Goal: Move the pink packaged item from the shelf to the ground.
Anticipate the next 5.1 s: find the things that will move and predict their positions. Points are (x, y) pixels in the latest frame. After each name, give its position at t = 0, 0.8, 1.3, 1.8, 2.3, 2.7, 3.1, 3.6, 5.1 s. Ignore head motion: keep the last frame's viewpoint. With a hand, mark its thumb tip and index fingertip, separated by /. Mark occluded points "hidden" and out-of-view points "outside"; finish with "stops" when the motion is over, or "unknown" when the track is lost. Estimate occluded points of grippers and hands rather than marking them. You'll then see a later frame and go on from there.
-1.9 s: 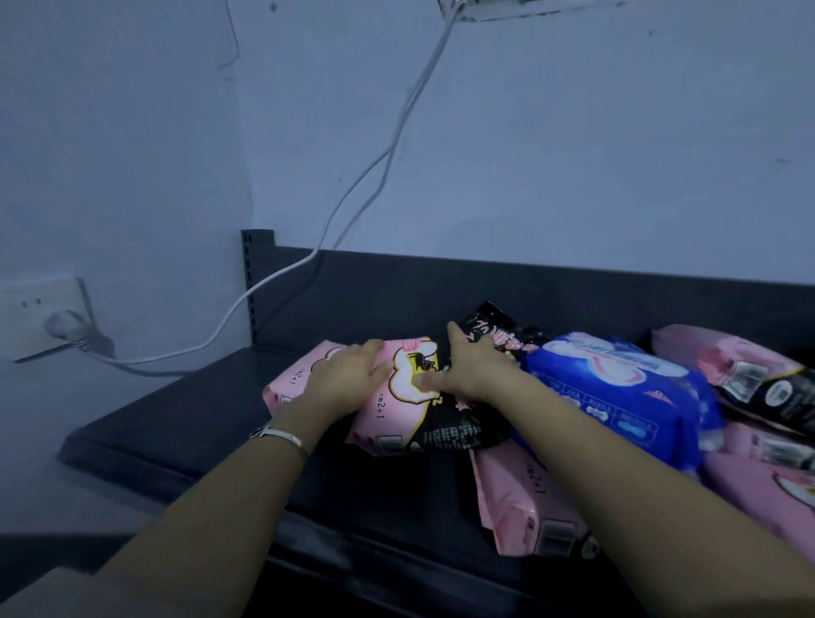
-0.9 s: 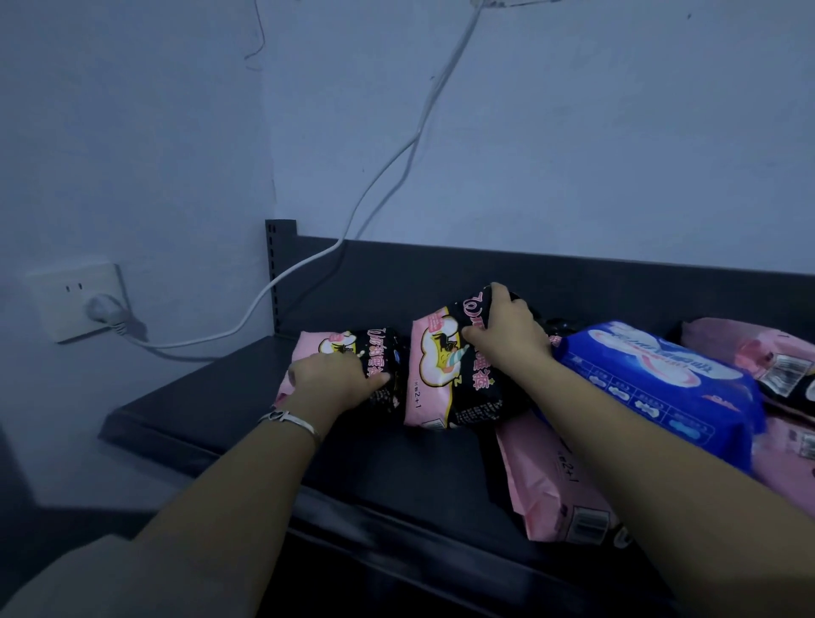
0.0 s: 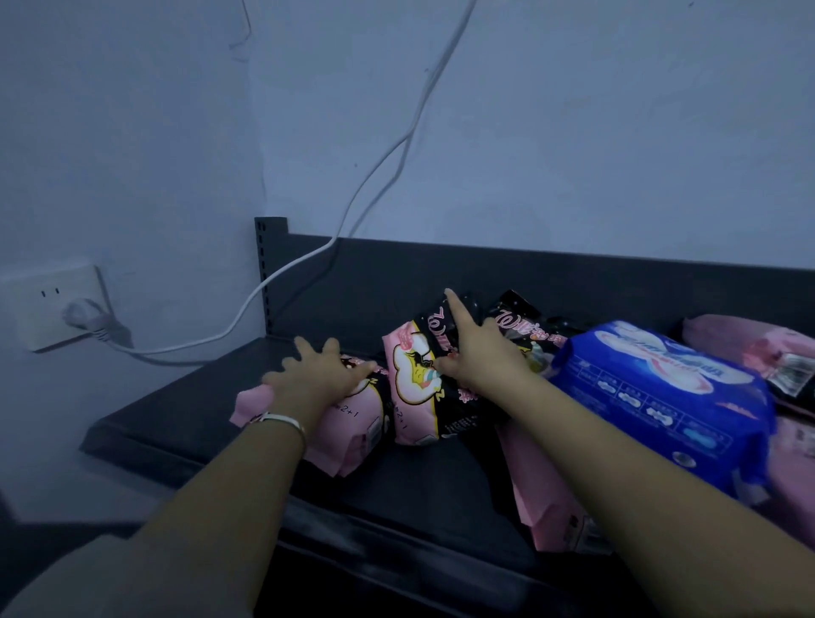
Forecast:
pink and black sanitary pad pack: (321, 414) (376, 468) outside outside outside outside outside outside hidden
pink and black sanitary pad pack: (439, 376) (517, 402) outside outside outside outside outside outside hidden
left hand: (373, 362)/(331, 351) (377, 369)/(317, 357) outside outside outside outside outside outside outside
right hand: (434, 360)/(449, 286) (524, 394)/(548, 257) outside/(564, 500) outside outside outside outside outside outside

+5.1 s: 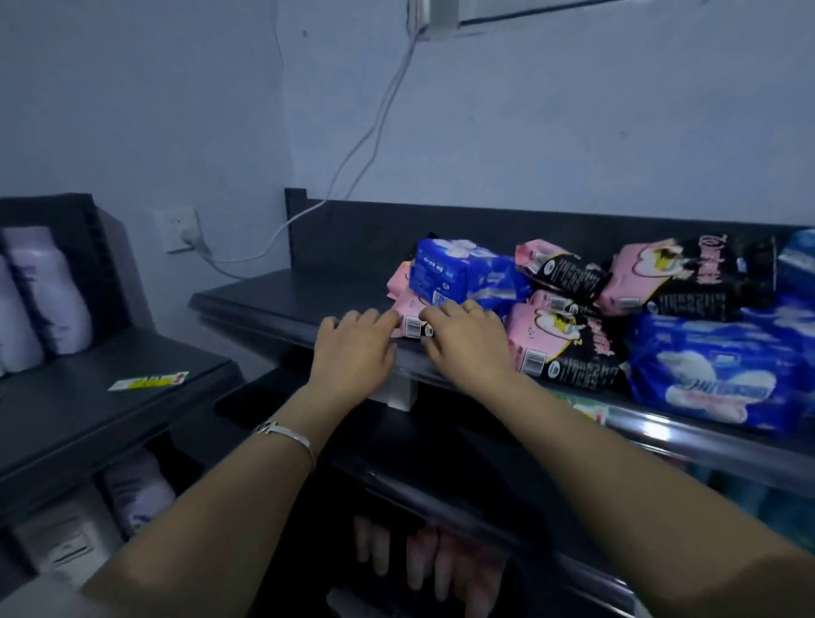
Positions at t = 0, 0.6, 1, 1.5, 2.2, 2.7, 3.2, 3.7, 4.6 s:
pink and black sanitary pad pack: (418, 319) (418, 319) (418, 319) (418, 319) (418, 319) (418, 319) (442, 317) (433, 285) (470, 313)
blue sanitary pad pack: (465, 276) (455, 276) (464, 284) (444, 271) (350, 291) stops
left hand: (392, 338)/(395, 314) (420, 278)/(420, 251) (444, 249)/(423, 233) (426, 238)/(404, 224) (356, 278)/(331, 261) (398, 279)/(400, 264) (427, 315)/(417, 296) (419, 289)/(407, 267) (479, 304)/(468, 264)
right hand: (423, 330)/(424, 309) (470, 256)/(479, 236) (470, 247)/(484, 236) (438, 236)/(452, 226) (361, 276)/(367, 265) (415, 286)/(421, 273) (438, 304)/(464, 306) (467, 264)/(457, 232) (542, 284)/(552, 247)

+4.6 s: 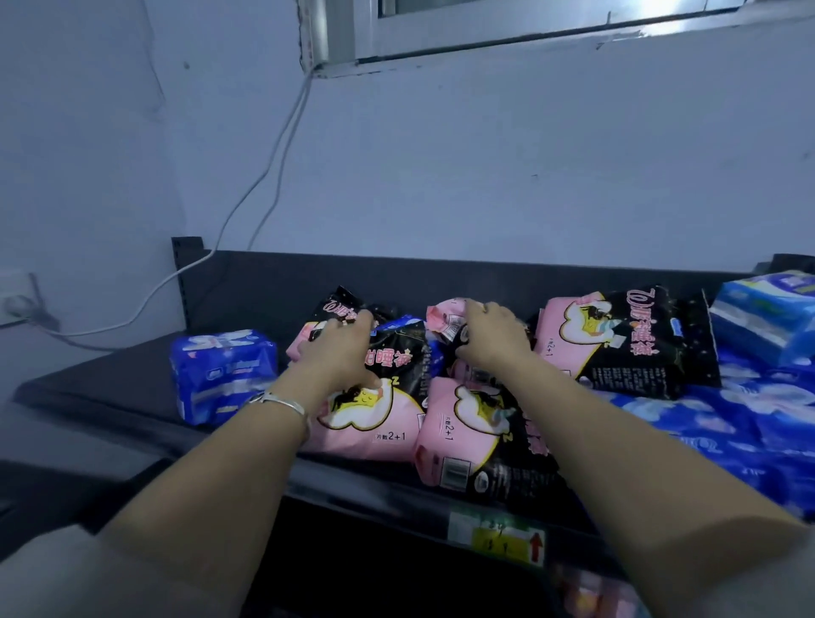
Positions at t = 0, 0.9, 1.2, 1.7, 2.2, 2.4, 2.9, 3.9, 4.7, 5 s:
pink and black sanitary pad pack: (372, 398) (190, 414) outside outside outside outside outside outside outside outside
pink and black sanitary pad pack: (465, 331) (305, 312) (118, 535) outside outside outside outside outside outside outside
left hand: (382, 385)/(368, 332) (189, 376)/(129, 338) outside outside outside outside outside outside outside outside
right hand: (461, 349)/(471, 303) (312, 323)/(330, 291) (116, 538)/(167, 498) outside outside outside outside outside outside outside

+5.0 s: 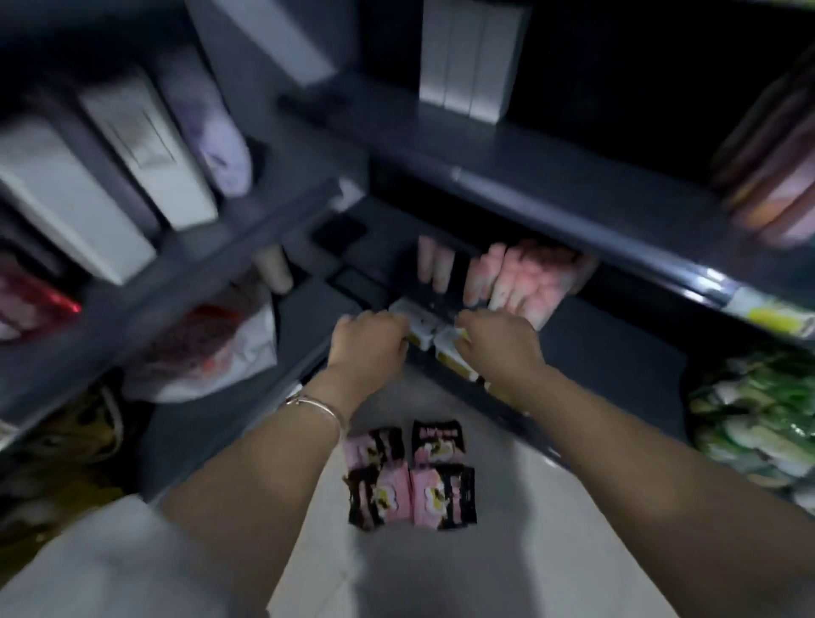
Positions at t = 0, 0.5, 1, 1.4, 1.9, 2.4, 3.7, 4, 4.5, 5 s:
left hand: (402, 330)/(400, 326) outside outside outside outside outside outside outside outside outside
right hand: (456, 333)/(459, 314) outside outside outside outside outside outside outside outside outside

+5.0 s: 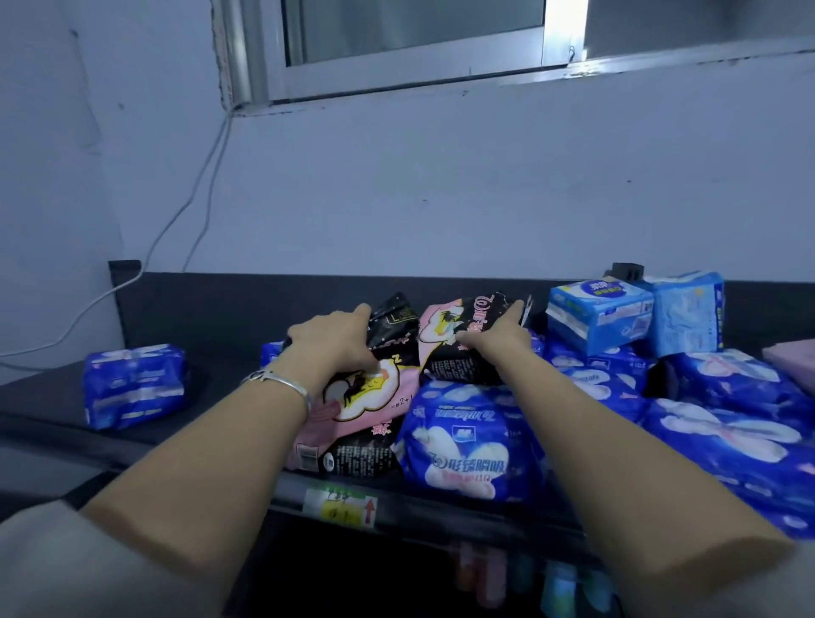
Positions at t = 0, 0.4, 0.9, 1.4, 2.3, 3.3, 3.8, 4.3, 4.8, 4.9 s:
pink and black sanitary pad pack: (369, 373) (350, 383) outside outside outside outside outside outside outside hidden
pink and black sanitary pad pack: (471, 338) (446, 316) (242, 407) outside outside outside outside outside stops
left hand: (376, 365)/(363, 324) (365, 366)/(348, 326) (68, 437)/(30, 415) outside outside outside outside outside outside outside
right hand: (457, 336)/(522, 304) (439, 335)/(492, 276) (256, 405)/(306, 308) outside/(153, 602) outside outside outside outside outside outside/(205, 606)

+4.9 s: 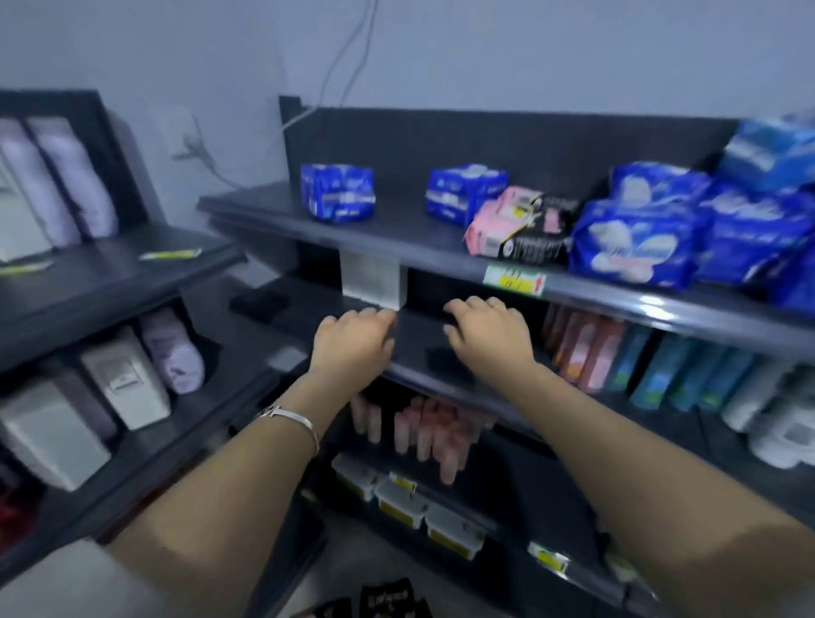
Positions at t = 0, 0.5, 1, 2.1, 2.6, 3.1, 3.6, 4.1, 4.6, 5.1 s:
pink and black sanitary pad pack: (522, 229) (522, 229) (522, 229) (501, 249) (497, 236) (470, 199) (291, 261) (258, 462) outside outside
pink and black sanitary pad pack: (537, 199) (537, 199) (537, 199) (536, 205) (532, 206) (529, 172) (372, 200) (336, 408) (376, 584) outside
left hand: (390, 328)/(389, 318) (480, 221)/(476, 204) (502, 197)/(502, 182) (522, 212)/(482, 225) (503, 197)/(468, 194) (470, 160)/(435, 153) (273, 218)/(227, 215) (237, 427)/(200, 431) outside outside
right hand: (446, 322)/(450, 305) (542, 215)/(540, 194) (592, 168)/(593, 154) (539, 211)/(545, 211) (529, 217)/(541, 211) (560, 159)/(549, 161) (396, 181)/(399, 190) (355, 392)/(360, 396) (404, 567)/(399, 568) outside

